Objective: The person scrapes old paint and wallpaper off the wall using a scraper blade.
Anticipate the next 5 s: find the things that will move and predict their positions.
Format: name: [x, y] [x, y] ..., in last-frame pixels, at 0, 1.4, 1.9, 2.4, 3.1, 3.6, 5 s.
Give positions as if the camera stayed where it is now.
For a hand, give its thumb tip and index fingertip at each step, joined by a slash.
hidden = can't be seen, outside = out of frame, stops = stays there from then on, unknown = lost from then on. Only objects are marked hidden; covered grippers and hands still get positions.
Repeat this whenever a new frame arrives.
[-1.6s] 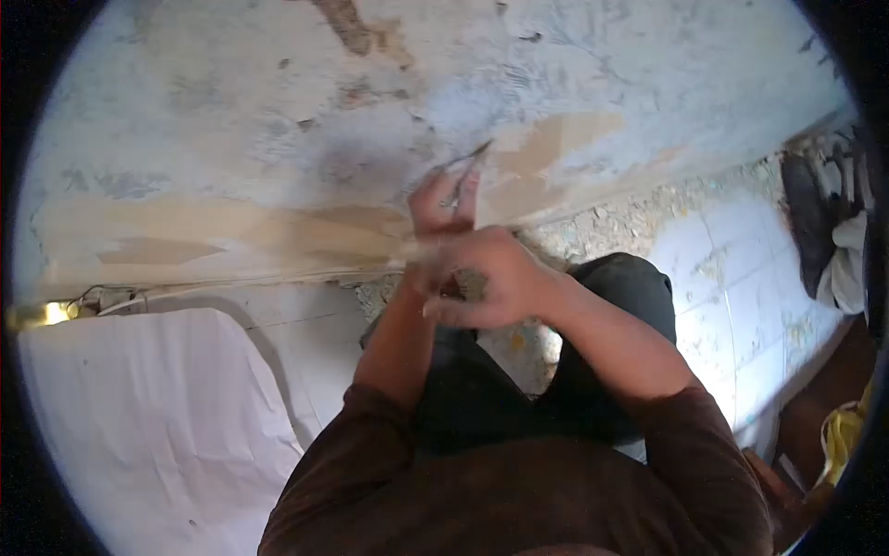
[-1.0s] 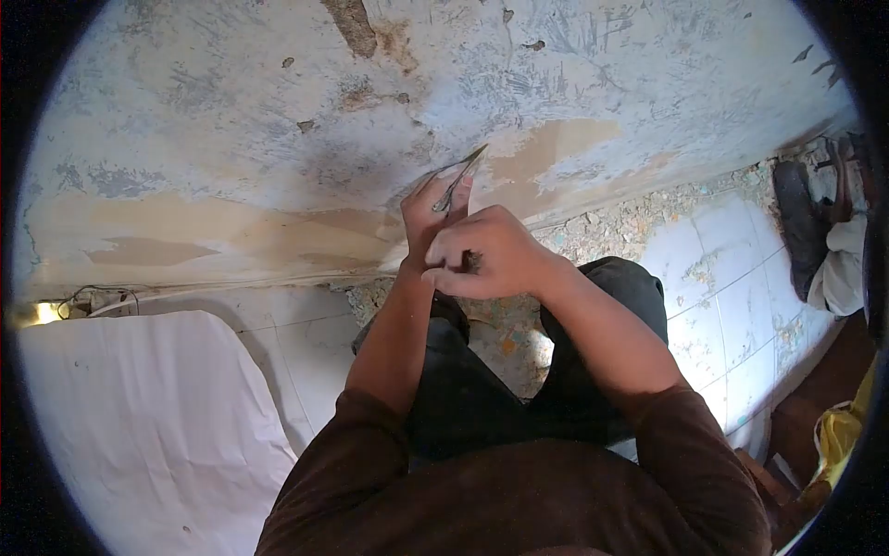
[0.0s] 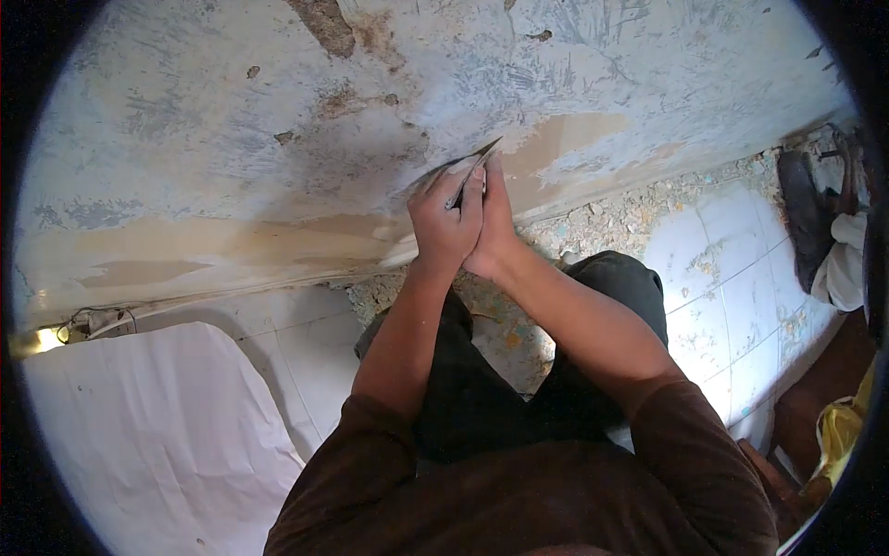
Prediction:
left hand: [476, 173]/[475, 164] [479, 172]/[475, 164] [477, 172]/[474, 166] [485, 167]/[483, 159] [494, 166]/[487, 160] [497, 164]/[490, 159] [492, 173]/[492, 164]
right hand: [492, 156]/[442, 165] [492, 156]/[450, 168] [491, 156]/[448, 167] [499, 152]/[454, 164] [495, 160]/[459, 166] [503, 154]/[461, 161] [485, 171]/[452, 180]

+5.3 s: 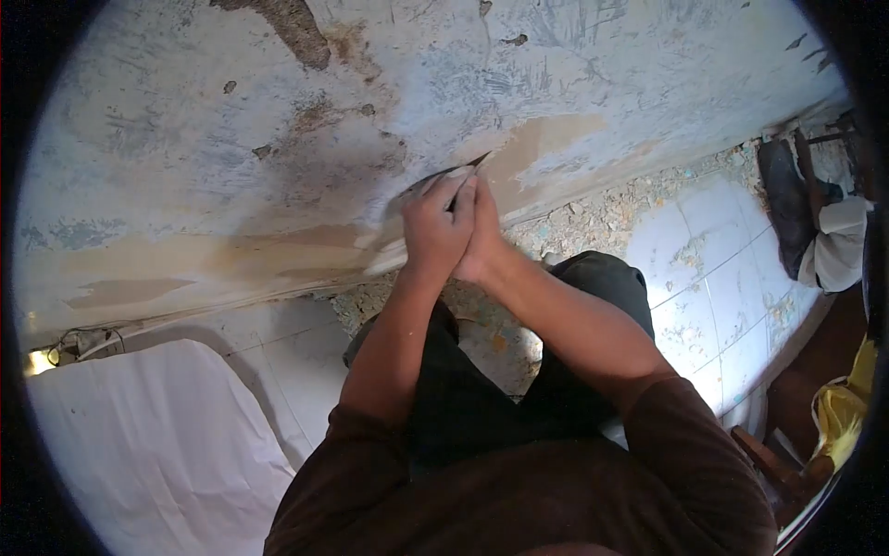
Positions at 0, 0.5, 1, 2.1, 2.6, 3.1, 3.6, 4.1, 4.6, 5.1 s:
metal scraper blade: [460, 174] [472, 165] [465, 169] [452, 177] [450, 180] [442, 184] [437, 185] [450, 178] stops
left hand: [473, 178]/[469, 170] [473, 177]/[470, 169] [474, 173]/[466, 167] [454, 188]/[450, 180] [455, 187]/[451, 180] [447, 188]/[441, 182] [447, 191]/[438, 182] [457, 184]/[453, 180] stops
right hand: [474, 166]/[438, 175] [463, 175]/[425, 189] [475, 165]/[439, 175] [467, 176]/[409, 187] [453, 185]/[401, 195] [466, 169]/[412, 188] [452, 174]/[401, 186] [460, 173]/[417, 189] [457, 175]/[417, 189] [466, 169]/[414, 180]

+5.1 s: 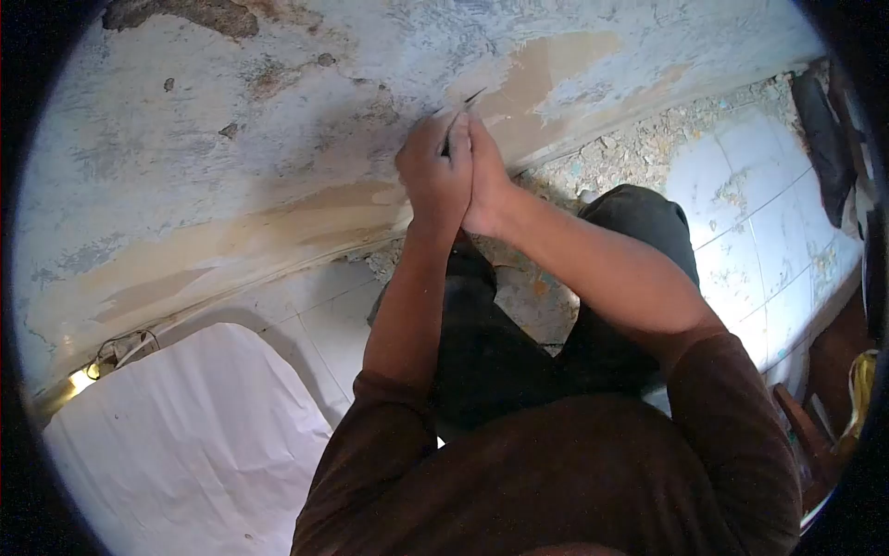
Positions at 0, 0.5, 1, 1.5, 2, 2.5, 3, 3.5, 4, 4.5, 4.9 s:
metal scraper blade: [456, 114] [444, 115] [451, 104] [461, 101] [466, 97] [469, 96] [473, 92] [479, 90] [476, 91] [479, 92] [486, 87]
left hand: [460, 122]/[457, 113] [448, 124]/[444, 113] [459, 114]/[454, 102] [467, 107]/[462, 98] [472, 104]/[469, 91] [473, 104]/[468, 96] [479, 104]/[475, 91] [486, 102]/[483, 89] [483, 105]/[480, 88] [484, 103]/[481, 90] [493, 97]/[489, 88]
right hand: [472, 106]/[417, 126] [463, 110]/[415, 139] [470, 96]/[422, 125] [481, 93]/[432, 120] [493, 93]/[446, 114] [483, 99]/[439, 118] [485, 100]/[455, 111] [498, 101]/[468, 109] [490, 104]/[457, 112] [488, 101]/[449, 113] [486, 102]/[445, 111]

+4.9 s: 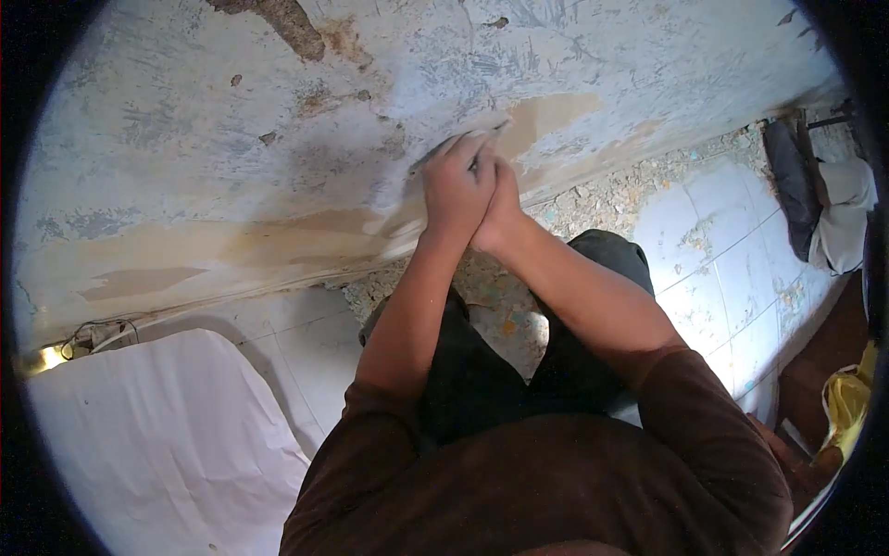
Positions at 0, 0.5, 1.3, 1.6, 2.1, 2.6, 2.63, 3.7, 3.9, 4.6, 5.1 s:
metal scraper blade: [481, 136] [477, 137] [468, 148] [476, 144] [471, 146] [470, 143] [472, 142] [479, 144] [471, 147] [471, 150] [461, 158]
left hand: [487, 145]/[484, 137] [488, 142]/[481, 134] [472, 155]/[470, 143] [481, 151]/[478, 142] [476, 152]/[472, 144] [472, 150]/[471, 141] [475, 149]/[473, 140] [481, 149]/[481, 138] [477, 152]/[474, 144] [473, 154]/[471, 146] [470, 161]/[465, 155]
right hand: [478, 149]/[442, 154] [477, 148]/[448, 154] [463, 168]/[453, 174] [465, 172]/[452, 173] [472, 153]/[447, 163] [472, 152]/[447, 160] [472, 152]/[447, 159] [477, 158]/[448, 158] [473, 161]/[444, 163] [470, 160]/[444, 164] [465, 170]/[441, 175]

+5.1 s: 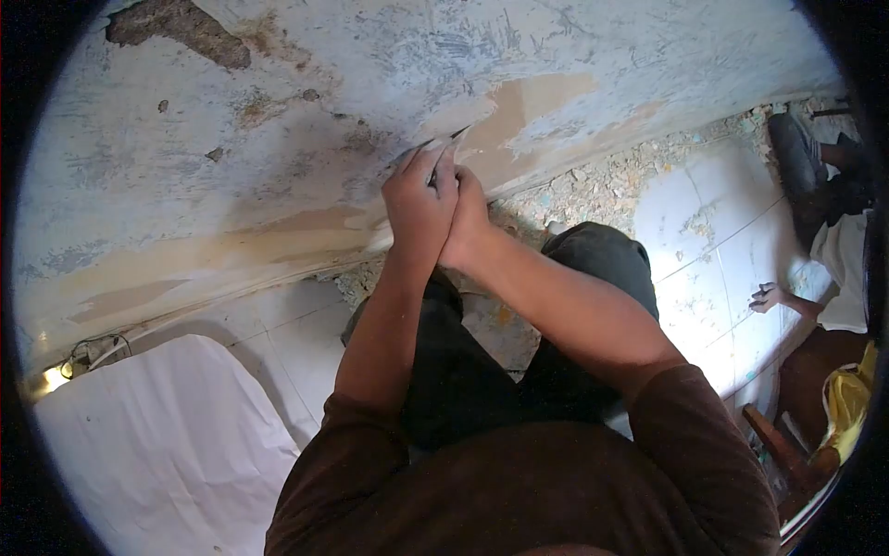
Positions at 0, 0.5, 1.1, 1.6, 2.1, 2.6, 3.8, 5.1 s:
metal scraper blade: [442, 147] [439, 150] [441, 149] [443, 148] [450, 144] [413, 164] [460, 144] [458, 139]
left hand: [449, 152]/[444, 146] [446, 154]/[439, 148] [447, 155]/[443, 147] [448, 155]/[446, 143] [455, 151]/[451, 142] [419, 168]/[412, 158] [465, 159]/[465, 145] [464, 151]/[464, 131]
right hand: [448, 159]/[423, 166] [447, 174]/[422, 173] [448, 161]/[416, 168] [446, 162]/[413, 165] [454, 165]/[424, 170] [411, 170]/[383, 185] [420, 286]/[411, 272] [419, 292]/[407, 275]

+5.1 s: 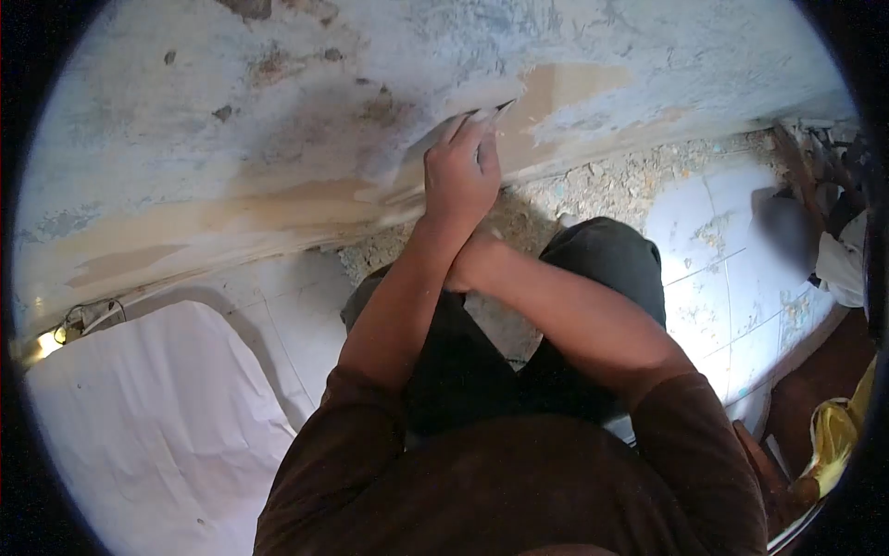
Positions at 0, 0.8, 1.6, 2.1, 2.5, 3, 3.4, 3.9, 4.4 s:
left hand: [489, 131]/[491, 111] [496, 129]/[500, 110] [497, 127]/[498, 109] [503, 132]/[503, 118] [502, 140]/[497, 132] [488, 138]/[489, 127] [488, 132]/[485, 115] [493, 122]/[491, 118] [501, 123]/[495, 117]
right hand: [426, 272]/[414, 254] [417, 271]/[409, 252] [431, 264]/[423, 246] [435, 266]/[427, 248] [431, 266]/[424, 254] [430, 271]/[428, 256] [434, 273]/[431, 257] [430, 268]/[425, 247] [433, 249]/[432, 238]

